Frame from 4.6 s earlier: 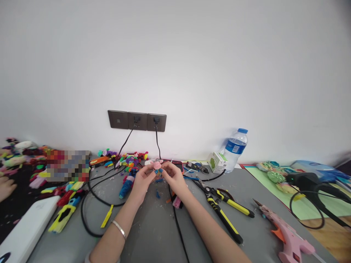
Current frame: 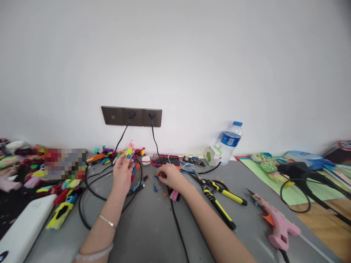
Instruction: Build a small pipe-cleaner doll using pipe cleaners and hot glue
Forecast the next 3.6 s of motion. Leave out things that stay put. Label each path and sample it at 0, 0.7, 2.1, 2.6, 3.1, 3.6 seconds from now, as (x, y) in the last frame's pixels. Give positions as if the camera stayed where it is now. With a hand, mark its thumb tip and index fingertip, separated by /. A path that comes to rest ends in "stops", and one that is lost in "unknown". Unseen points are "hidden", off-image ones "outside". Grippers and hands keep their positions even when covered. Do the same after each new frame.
pink and yellow pipe-cleaner doll: (129, 150) (130, 151) (142, 153) (129, 151) (112, 149) (147, 155)
short blue pipe-cleaner piece: (155, 188) (152, 183) (155, 174) (153, 183) (153, 181) hidden
left hand: (131, 156)/(127, 155) (131, 156)/(127, 156) (141, 159)/(137, 157) (131, 156)/(127, 155) (115, 154)/(112, 154) (145, 162)/(142, 159)
right hand: (160, 177)/(157, 177) (158, 183)/(149, 183) (159, 173)/(157, 172) (154, 181)/(154, 181) (155, 178)/(151, 176) (155, 178)/(147, 169)

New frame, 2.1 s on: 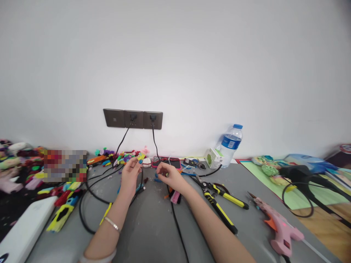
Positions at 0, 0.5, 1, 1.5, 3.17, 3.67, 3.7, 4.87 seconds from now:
pink and yellow pipe-cleaner doll: (143, 155) (131, 153) (114, 151) (148, 157) (165, 166) (155, 159) (156, 159) (126, 154)
short blue pipe-cleaner piece: (156, 176) (154, 185) (154, 184) hidden hidden (155, 185) stops
left hand: (142, 161)/(139, 159) (132, 158)/(128, 157) (117, 156)/(113, 156) (146, 164)/(143, 161) (163, 172)/(161, 169) (154, 167)/(150, 164) (154, 167)/(151, 165) (126, 158)/(127, 158)
right hand: (160, 176)/(158, 174) (155, 183)/(155, 183) (156, 180)/(152, 178) (156, 180)/(148, 171) (155, 173)/(151, 172) (168, 162)/(166, 156) (169, 161)/(167, 155) (169, 166)/(167, 168)

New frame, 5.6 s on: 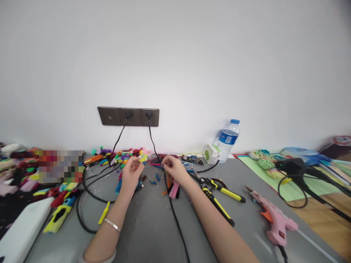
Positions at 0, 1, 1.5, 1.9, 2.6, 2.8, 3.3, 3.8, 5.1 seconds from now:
pink and yellow pipe-cleaner doll: (142, 156) (158, 165) (158, 166) (158, 167) (156, 188) stops
small magenta pipe-cleaner piece: (162, 164) (164, 160) (163, 162) (165, 161) (155, 170) (155, 169) (154, 168) (153, 167) (156, 163)
left hand: (144, 164)/(140, 162) (150, 170)/(152, 167) (151, 170)/(153, 167) (150, 172)/(154, 170) (153, 172)/(154, 172) (152, 170)/(152, 173) (151, 170)/(152, 172) (148, 169)/(152, 169) (142, 164)/(142, 168)
right hand: (164, 165)/(161, 164) (165, 159)/(163, 161) (164, 161)/(161, 163) (167, 159)/(164, 160) (157, 167)/(157, 168) (157, 165)/(157, 167) (156, 167)/(155, 167) (157, 168)/(156, 169) (160, 164)/(159, 165)

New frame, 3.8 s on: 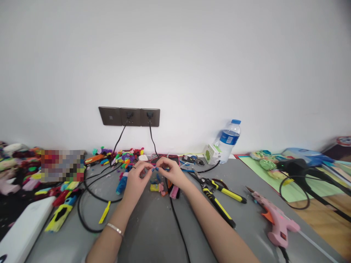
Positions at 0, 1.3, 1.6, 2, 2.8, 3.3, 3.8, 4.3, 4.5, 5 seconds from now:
left hand: (149, 169)/(153, 169) (143, 164)/(143, 169) (146, 168)/(149, 169) (151, 169)/(153, 168) (149, 168)/(152, 169) (149, 168)/(152, 168) (150, 168)/(152, 168) stops

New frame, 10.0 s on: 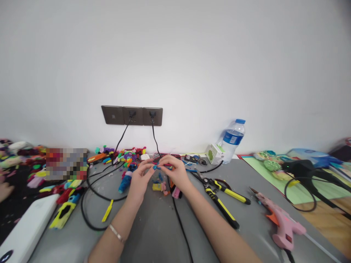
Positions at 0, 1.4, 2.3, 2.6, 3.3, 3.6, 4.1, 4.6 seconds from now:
small magenta pipe-cleaner piece: (157, 167) (154, 167) (155, 167) (156, 167) (156, 166) (156, 166) (157, 166) (170, 152)
left hand: (156, 167)/(156, 168) (154, 167)/(155, 168) (154, 166)/(155, 165) (156, 167)/(157, 166) (155, 167)/(158, 168) (155, 167)/(158, 168) (155, 166)/(159, 168) (159, 187)/(161, 183)
right hand: (158, 165)/(158, 168) (157, 167)/(156, 168) (157, 167)/(155, 164) (157, 166)/(157, 168) (160, 165)/(157, 167) (160, 164)/(157, 166) (160, 164)/(159, 167) (173, 153)/(174, 153)

